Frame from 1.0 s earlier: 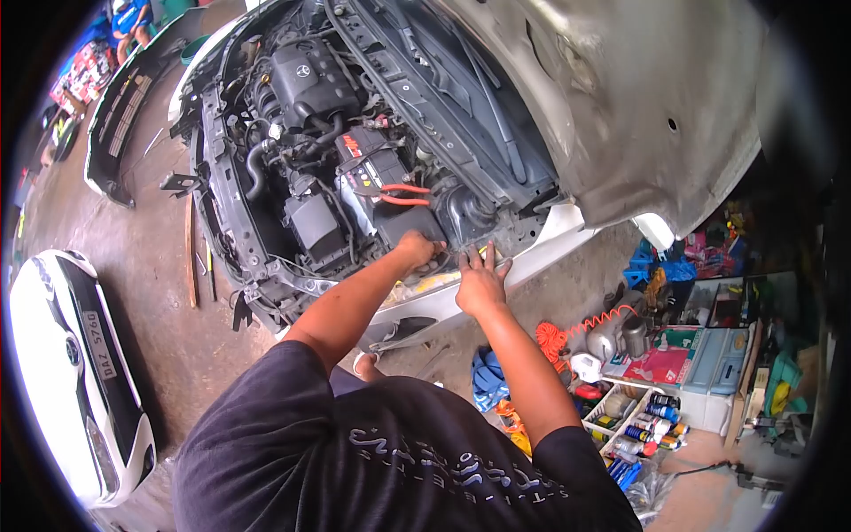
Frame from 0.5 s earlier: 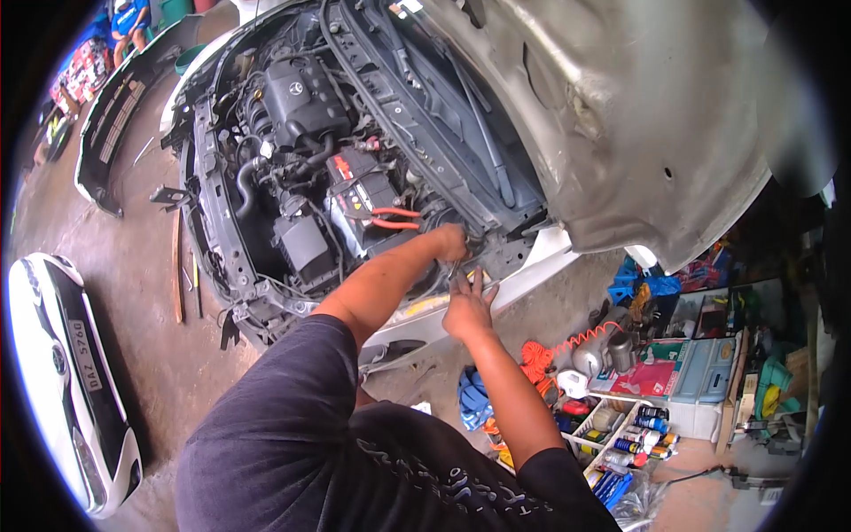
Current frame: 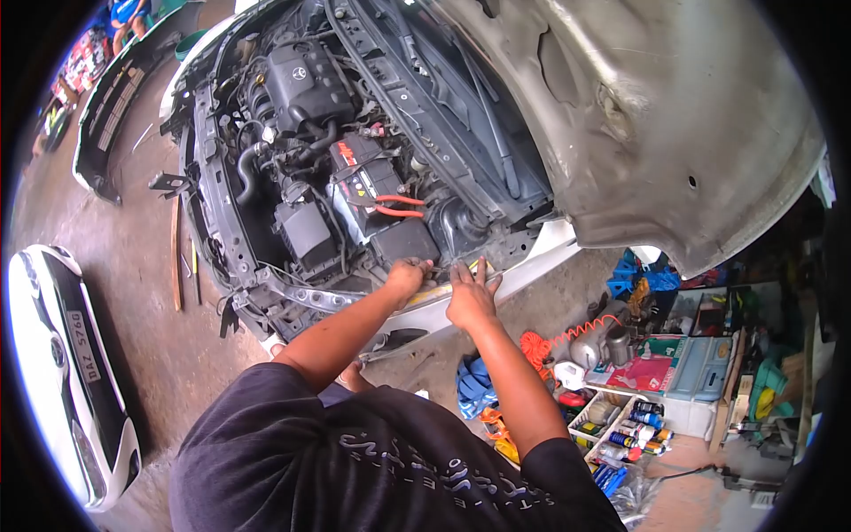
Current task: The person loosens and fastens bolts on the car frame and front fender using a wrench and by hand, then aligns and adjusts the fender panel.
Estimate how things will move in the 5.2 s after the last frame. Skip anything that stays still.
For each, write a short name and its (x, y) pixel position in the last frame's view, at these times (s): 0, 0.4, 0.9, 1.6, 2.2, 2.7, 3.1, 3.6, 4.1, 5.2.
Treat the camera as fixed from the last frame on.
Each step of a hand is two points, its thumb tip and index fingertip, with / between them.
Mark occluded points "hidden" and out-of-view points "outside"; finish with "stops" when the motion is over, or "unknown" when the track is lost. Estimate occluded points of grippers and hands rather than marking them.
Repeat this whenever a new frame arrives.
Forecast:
metal wrench: (439, 270) (435, 269) (448, 253) (472, 273) (443, 287) (442, 290) (438, 297) (464, 269) (430, 274) (438, 256)
left hand: (431, 258)/(432, 268) (429, 273)/(411, 273) (444, 240)/(431, 235) (479, 263)/(470, 256) (444, 323)/(438, 279) outside unknown
right hand: (459, 301)/(459, 267) (456, 297)/(459, 266) (451, 300)/(461, 269) (447, 306)/(460, 272) (446, 290)/(449, 287) (434, 295)/(438, 291) (434, 298)/(432, 297) (462, 268)/(467, 264) (428, 278)/(432, 274) (434, 250)/(441, 246)

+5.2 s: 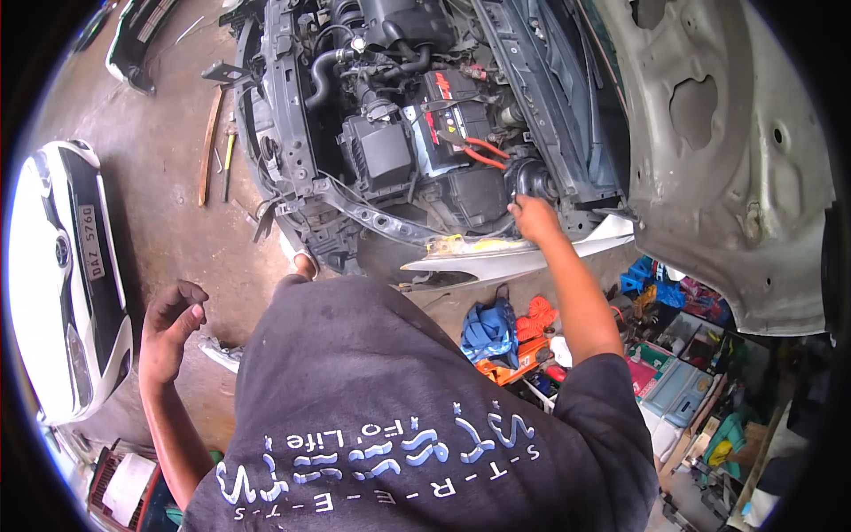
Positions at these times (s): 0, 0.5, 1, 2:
metal wrench: (513, 213) (509, 232) stops
left hand: (202, 310)/(201, 302) (216, 303)/(211, 293) (226, 299)/(222, 290) (270, 287)/(267, 278)
right hand: (513, 207)/(517, 204) (508, 239)/(509, 235) (503, 239)/(506, 235) (485, 237)/(490, 235)

